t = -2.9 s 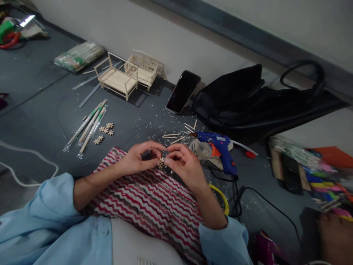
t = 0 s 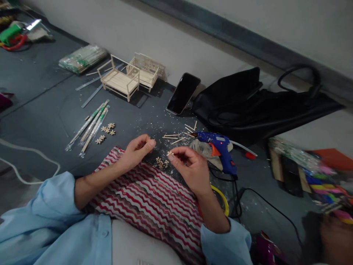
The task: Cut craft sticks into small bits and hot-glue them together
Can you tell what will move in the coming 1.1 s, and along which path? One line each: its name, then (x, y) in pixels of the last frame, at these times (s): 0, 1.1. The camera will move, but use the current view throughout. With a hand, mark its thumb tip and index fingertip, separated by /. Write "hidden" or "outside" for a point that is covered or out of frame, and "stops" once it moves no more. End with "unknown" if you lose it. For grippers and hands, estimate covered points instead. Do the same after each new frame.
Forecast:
small star-shaped piece of glued wooden bits: (170, 154) (163, 155)
left hand: (155, 140)/(150, 149) (162, 156)/(160, 154)

